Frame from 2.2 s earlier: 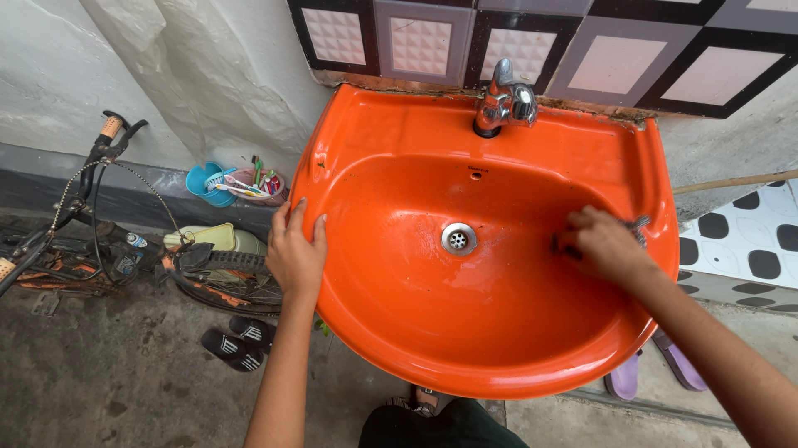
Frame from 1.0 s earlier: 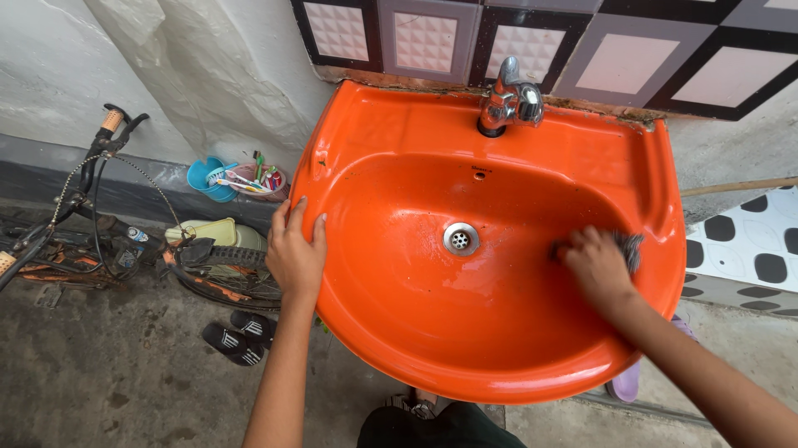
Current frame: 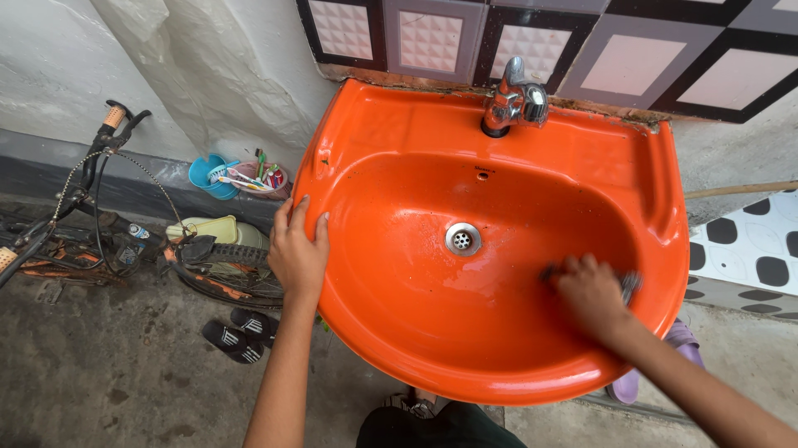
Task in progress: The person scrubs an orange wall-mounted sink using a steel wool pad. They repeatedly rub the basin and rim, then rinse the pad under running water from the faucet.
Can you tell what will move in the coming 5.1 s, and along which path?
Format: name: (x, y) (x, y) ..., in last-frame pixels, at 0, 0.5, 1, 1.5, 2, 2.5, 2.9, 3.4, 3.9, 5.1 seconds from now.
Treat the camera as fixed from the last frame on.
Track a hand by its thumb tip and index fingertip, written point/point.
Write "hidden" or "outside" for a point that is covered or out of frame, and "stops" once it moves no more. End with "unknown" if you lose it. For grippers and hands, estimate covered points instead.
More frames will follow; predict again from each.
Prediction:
steel wool pad: (596, 279) (569, 287) (604, 262) (553, 294) (537, 306) (600, 268) (607, 272) (587, 284) (603, 271) (573, 294)
right hand: (566, 299)/(557, 283) (549, 313)/(561, 299) (582, 278)/(566, 254) (552, 310)/(542, 295) (541, 317)/(529, 306) (569, 289)/(561, 276) (564, 280)/(560, 270) (569, 290)/(558, 283) (579, 282)/(571, 268) (549, 314)/(546, 296)

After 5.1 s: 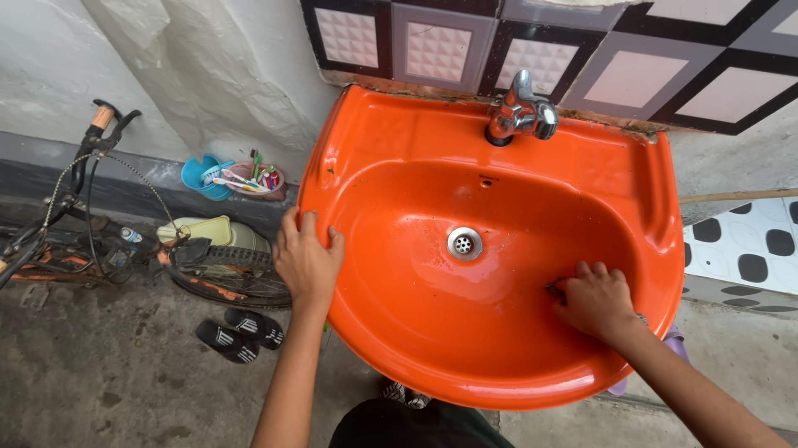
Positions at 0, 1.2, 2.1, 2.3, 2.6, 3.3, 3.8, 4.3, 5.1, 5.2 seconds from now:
steel wool pad: (576, 294) (504, 335) (466, 324) (532, 324) (473, 329) (437, 309) (442, 316) (566, 305) (503, 329) (521, 330)
left hand: (329, 231)/(313, 217) (333, 228)/(321, 198) stops
right hand: (553, 313)/(549, 295) (489, 340)/(478, 328) (458, 330)/(452, 319) (506, 329)/(488, 315) (447, 330)/(436, 320) (424, 314)/(415, 305) (424, 315)/(414, 303) (543, 327)/(525, 317) (483, 346)/(473, 330) (502, 337)/(493, 314)

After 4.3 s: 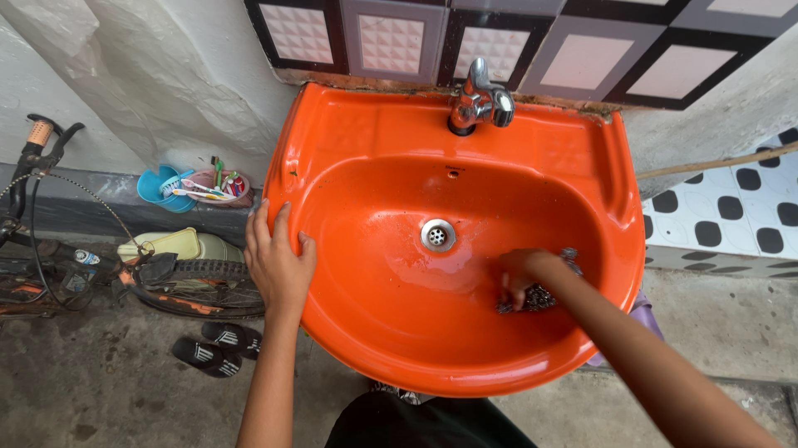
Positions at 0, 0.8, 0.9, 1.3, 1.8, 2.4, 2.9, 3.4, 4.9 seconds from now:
steel wool pad: (539, 290) (480, 318) (497, 318) (491, 322) (574, 257) (551, 274) (524, 295) (357, 313) (350, 206)
left hand: (301, 237)/(285, 206) (301, 235)/(286, 205) (301, 235)/(285, 204) (301, 232)/(285, 202) (301, 233)/(285, 203) (302, 234)/(287, 204) (305, 233)/(288, 203) (303, 219)/(286, 191) (306, 220)/(279, 178)
right hand: (518, 313)/(501, 305) (462, 337)/(451, 322) (479, 327)/(470, 305) (463, 335)/(458, 319) (512, 276)/(522, 265) (499, 292)/(503, 283) (494, 298)/(492, 290) (374, 335)/(345, 308) (341, 223)/(362, 183)

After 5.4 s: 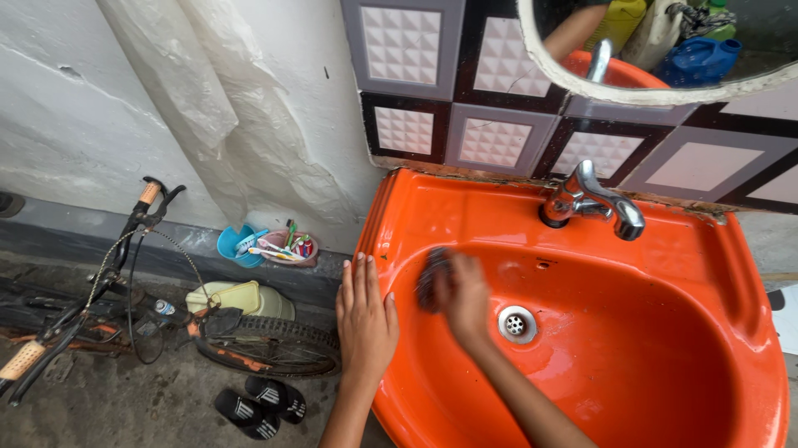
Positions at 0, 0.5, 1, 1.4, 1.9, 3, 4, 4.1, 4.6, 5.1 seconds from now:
steel wool pad: (433, 277) (448, 263) (438, 267) (427, 263) (443, 257) (420, 288) (447, 290) (454, 292) (431, 300) (413, 315)
right hand: (439, 269)/(448, 251) (448, 261)/(458, 247) (451, 262)/(444, 244) (432, 261)/(424, 242) (448, 264)/(439, 239) (412, 308)/(429, 274) (444, 300)/(465, 274) (449, 292)/(471, 274) (426, 294)/(438, 284) (415, 290)/(422, 287)

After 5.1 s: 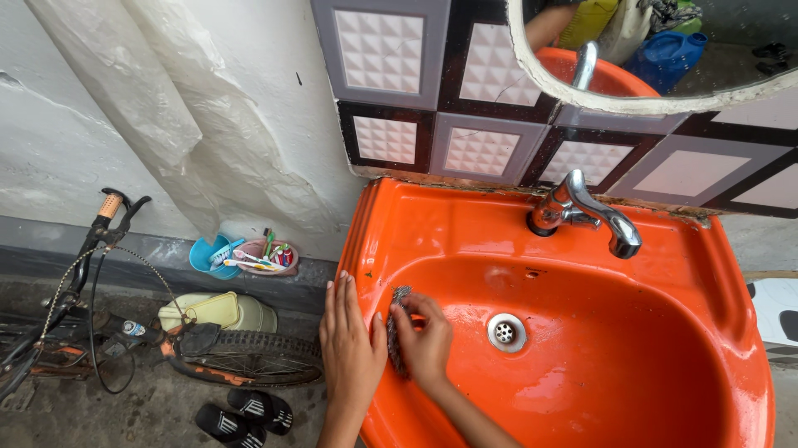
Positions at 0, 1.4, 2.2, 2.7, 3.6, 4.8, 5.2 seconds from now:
steel wool pad: (399, 329) (435, 318) (402, 327) (421, 341) (418, 341) (420, 343) (406, 387)
right hand: (400, 302)/(407, 298) (435, 288)/(442, 292) (403, 317)/(406, 318) (417, 313)/(423, 313) (414, 314)/(419, 314) (415, 318)/(421, 318) (405, 358)/(408, 355)

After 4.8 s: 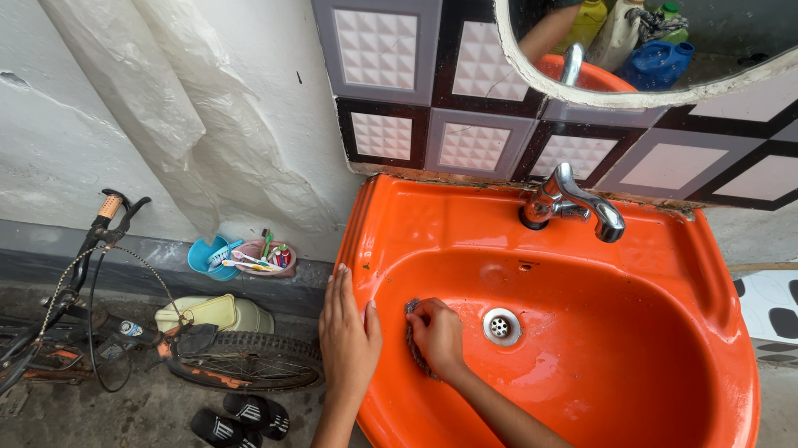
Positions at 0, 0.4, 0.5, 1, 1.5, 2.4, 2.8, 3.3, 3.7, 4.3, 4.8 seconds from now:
steel wool pad: (416, 337) (403, 379) (419, 387) (420, 336) (408, 334) (427, 274) (456, 274) (507, 269) (514, 284) (479, 291) (505, 302)
right hand: (412, 313)/(417, 313) (402, 351)/(405, 348) (412, 359)/(414, 355) (416, 356)/(424, 322) (413, 360)/(414, 320) (419, 317)/(422, 266) (435, 308)/(448, 255) (482, 287)/(533, 259) (497, 290)/(554, 281) (473, 295)/(522, 276) (495, 322)/(518, 279)

